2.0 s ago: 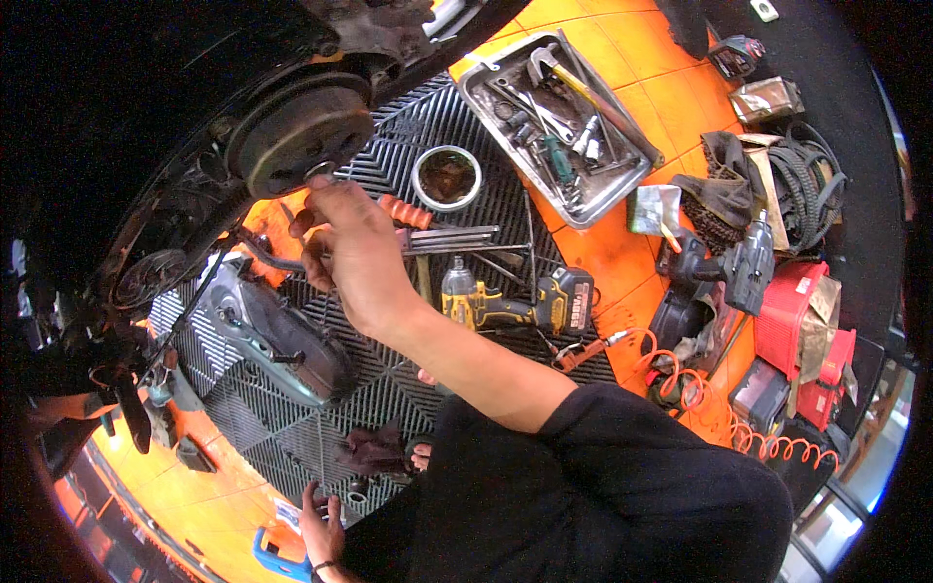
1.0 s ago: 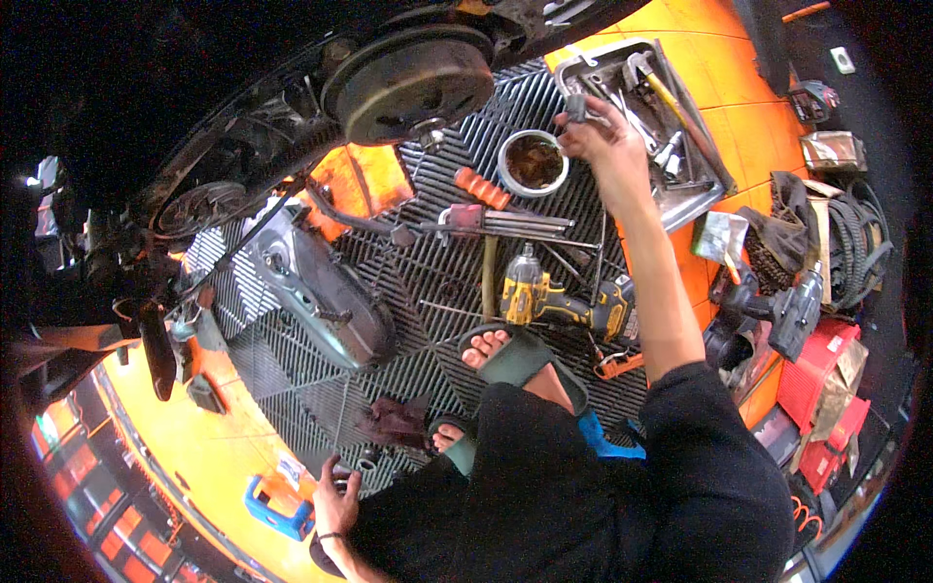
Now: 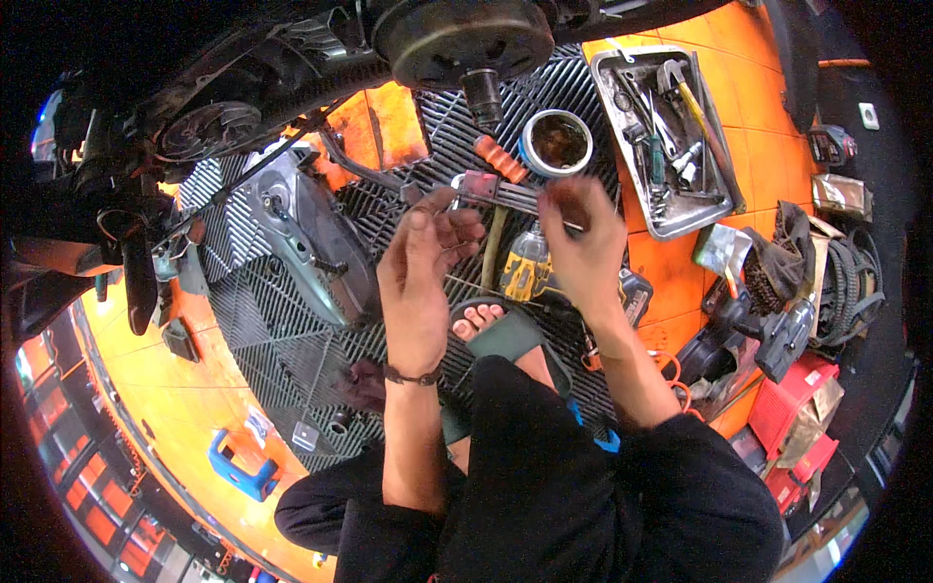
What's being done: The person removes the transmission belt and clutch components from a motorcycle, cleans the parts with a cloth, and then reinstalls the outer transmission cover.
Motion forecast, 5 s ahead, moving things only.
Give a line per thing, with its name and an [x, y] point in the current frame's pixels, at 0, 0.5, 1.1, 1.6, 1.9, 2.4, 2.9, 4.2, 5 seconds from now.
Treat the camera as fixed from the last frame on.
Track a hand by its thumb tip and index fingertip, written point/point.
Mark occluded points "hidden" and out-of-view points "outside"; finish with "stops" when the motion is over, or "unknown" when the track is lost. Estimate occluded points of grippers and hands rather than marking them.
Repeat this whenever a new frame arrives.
yellow cordless impact wrench: [536, 273] [543, 273] [531, 260] [522, 228] [513, 226] [515, 220] [521, 213] [518, 349] [376, 418]
left hand: [418, 219]/[450, 203] [402, 269]/[433, 266] [404, 26]/[482, 55] outside/[491, 27] outside/[495, 24] outside/[498, 32] outside/[486, 16] [486, 252]/[492, 236] [374, 421]/[327, 412]
right hand: [539, 215]/[553, 195] [559, 307]/[559, 270] [492, 297]/[530, 221] [513, 226]/[541, 175] [504, 227]/[533, 172] [508, 210]/[532, 183] [523, 194]/[540, 173] [527, 340]/[525, 306] [543, 203]/[547, 186]

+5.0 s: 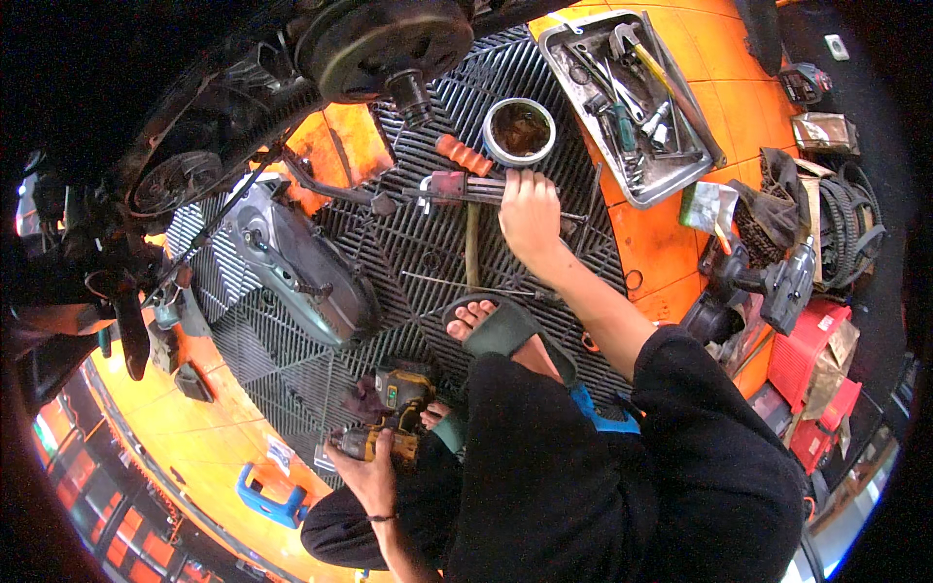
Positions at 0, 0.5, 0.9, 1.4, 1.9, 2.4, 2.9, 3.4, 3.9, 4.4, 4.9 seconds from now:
hex key set in red holder: [466, 188] [477, 206] [516, 267] [534, 200] [614, 81] [595, 67] stops
orange-handled screwdriver: [468, 157] [487, 178] [508, 240] [427, 309] [438, 325] [446, 318] [505, 263] [635, 94] [631, 85] stops
long dark T-handle wrench: [561, 216] [617, 246] [601, 335] [620, 217] [651, 142] [610, 127] stops
long thin black-handled screwdriver: [474, 286] [474, 286] [474, 286] [474, 286] [474, 286] [486, 281] [514, 211] [643, 105] stops
left hand: [381, 433]/[336, 430] [381, 433]/[339, 431] [406, 429]/[367, 411] [401, 282]/[407, 282] [391, 298]/[417, 304] [406, 283]/[426, 295] [479, 272]/[474, 255] [306, 432]/[286, 417] [354, 425]/[325, 422] [355, 428]/[332, 423] [355, 431]/[324, 427]
right hand: [514, 193]/[516, 175] [520, 234]/[534, 211] [553, 303]/[558, 278] [600, 235]/[602, 232] [636, 117]/[655, 100] [545, 292]/[541, 273] [560, 296]/[555, 273] [654, 147]/[666, 129] [548, 218]/[553, 209] [549, 214]/[555, 214] [582, 234]/[586, 225]

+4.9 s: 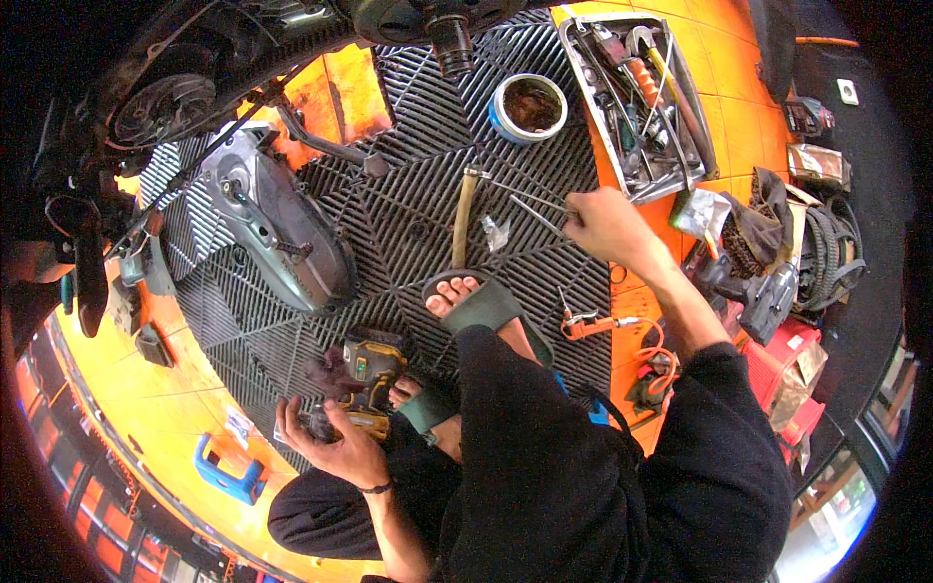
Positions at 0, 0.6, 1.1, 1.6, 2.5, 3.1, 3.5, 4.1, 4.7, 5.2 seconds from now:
yellow cordless impact wrench: [364, 405] [357, 411] [364, 412] [358, 415] [373, 387] [384, 372] [306, 333] [171, 238] [202, 227] [225, 181]
thin metal rod: [528, 195] [518, 214] [664, 93] [671, 84] stops
silver socket: hidden hidden hidden [660, 134] [368, 340] [400, 353] [286, 248] [168, 150] hidden hidden
left hand: [324, 406]/[291, 401] [294, 444]/[308, 422] [338, 415]/[330, 413] [346, 418]/[326, 416] [418, 404]/[364, 349] [432, 399]/[376, 346] [344, 340]/[273, 286] [174, 205]/[180, 193] [190, 199]/[188, 191] [187, 168]/[215, 166]
right hand: [577, 220]/[581, 212] [534, 231]/[535, 201] [654, 140]/[657, 134] [653, 141]/[669, 130] [371, 339]/[362, 315] [389, 328]/[401, 300] [365, 337]/[327, 258] [253, 248]/[231, 184] [260, 236]/[249, 145] [286, 162]/[256, 99]

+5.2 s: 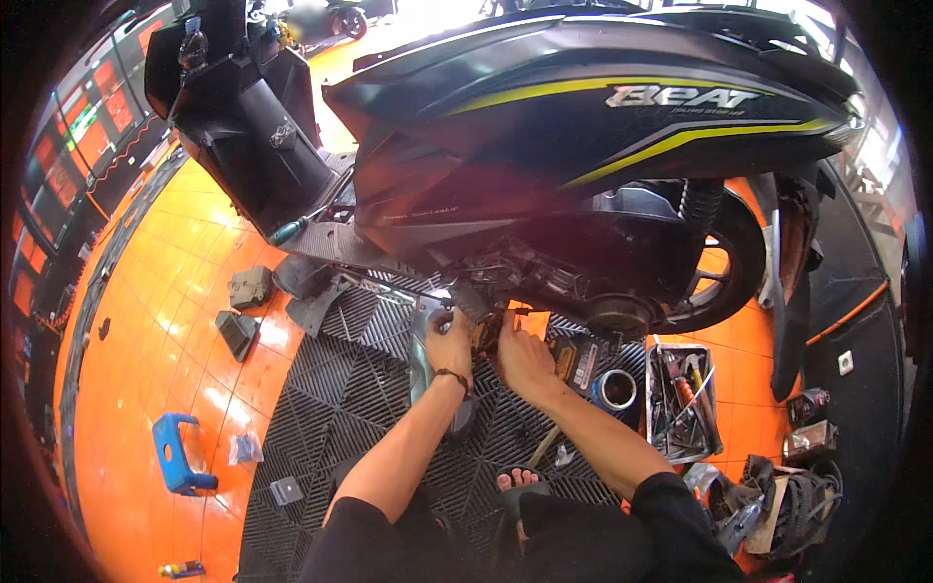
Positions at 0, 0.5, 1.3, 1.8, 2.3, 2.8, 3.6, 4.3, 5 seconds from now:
left hand: [459, 304]/[456, 314] [458, 305]/[460, 324] [446, 302]/[455, 316] [452, 302]/[458, 319] [451, 303]/[457, 318] [452, 305]/[457, 318] [452, 307]/[459, 317] [457, 309]/[457, 316] [484, 273]/[492, 280]

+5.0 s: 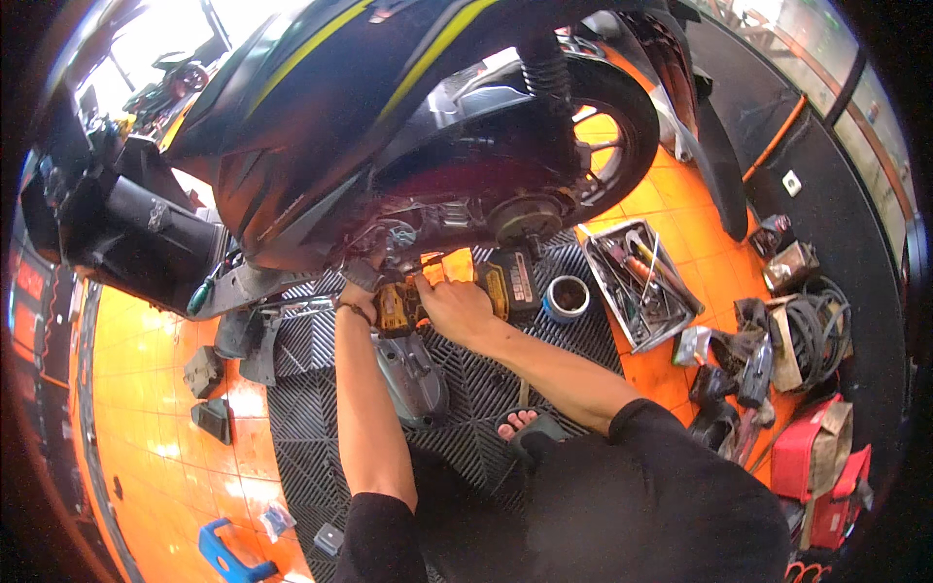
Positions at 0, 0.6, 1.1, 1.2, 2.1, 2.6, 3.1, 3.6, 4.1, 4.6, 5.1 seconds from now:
yellow cordless impact wrench: [411, 302] [556, 387] [703, 378] [703, 376] [698, 381] [705, 388] stops
silver socket: hidden [465, 296] [530, 396] [542, 396] [660, 303] hidden hidden hidden hidden hidden hidden
grey transmission cover: [411, 376] [411, 376] [411, 376] [411, 376] [411, 376] [400, 362] [369, 356] [357, 431] [309, 514] [292, 508] [299, 487]
orange air blow gun with hose: hidden hidden [618, 451] [618, 451] [618, 451] [618, 451] [610, 451] [641, 443] [758, 460] [459, 455] [478, 424]
left hand: [383, 245]/[396, 248] [459, 303]/[468, 310] [536, 380]/[534, 387] [549, 374]/[548, 395] [674, 310]/[653, 307] [415, 312]/[400, 306] [345, 325]/[338, 327] [310, 391]/[319, 413] [329, 450]/[296, 460] [292, 445]/[268, 461] [291, 421]/[270, 437]
right hand: [442, 311]/[431, 275] [531, 408]/[544, 364] [664, 378]/[669, 372] [665, 383]/[670, 376] [666, 394]/[667, 379] [665, 446]/[680, 431] [631, 466]/[632, 445] [641, 454]/[642, 437] [789, 478]/[749, 454] [447, 504]/[429, 480] [463, 439]/[455, 432]

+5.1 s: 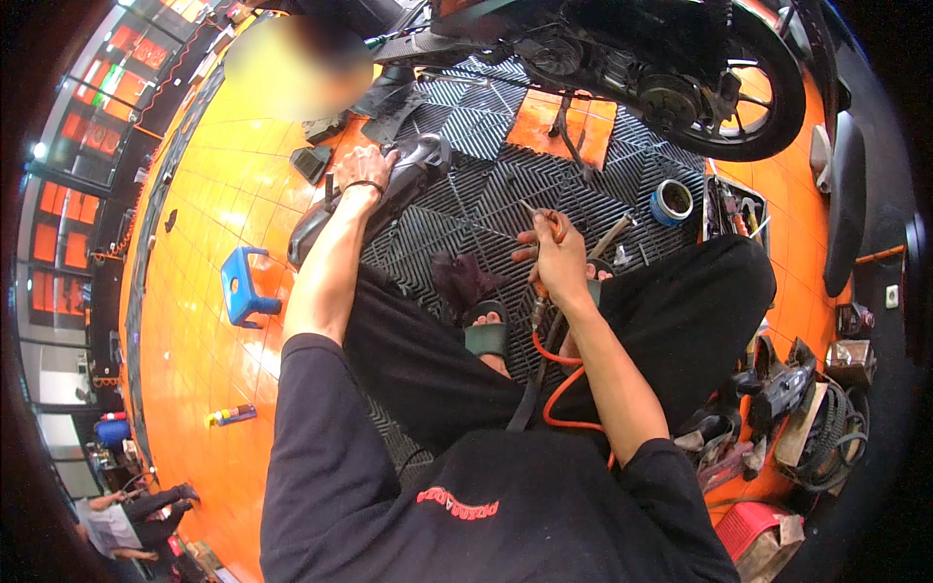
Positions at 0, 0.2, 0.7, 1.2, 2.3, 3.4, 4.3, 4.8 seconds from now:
grey transmission cover: [372, 200] [379, 200] [374, 206] [370, 206] [378, 208] [392, 196] [372, 204] [377, 188]
orange air blow gun with hose: [553, 230] [551, 232] [545, 236] [527, 228] stops
left hand: [399, 154]/[370, 163] [406, 154]/[376, 163] [398, 160]/[370, 167] [385, 166]/[357, 167] [390, 169]/[366, 172] [412, 202]/[381, 173] [398, 210]/[371, 182] [397, 205]/[374, 173]
right hand: [539, 216]/[534, 216] [543, 216]/[538, 215] [536, 216]/[532, 215] [526, 218]/[523, 216] stops

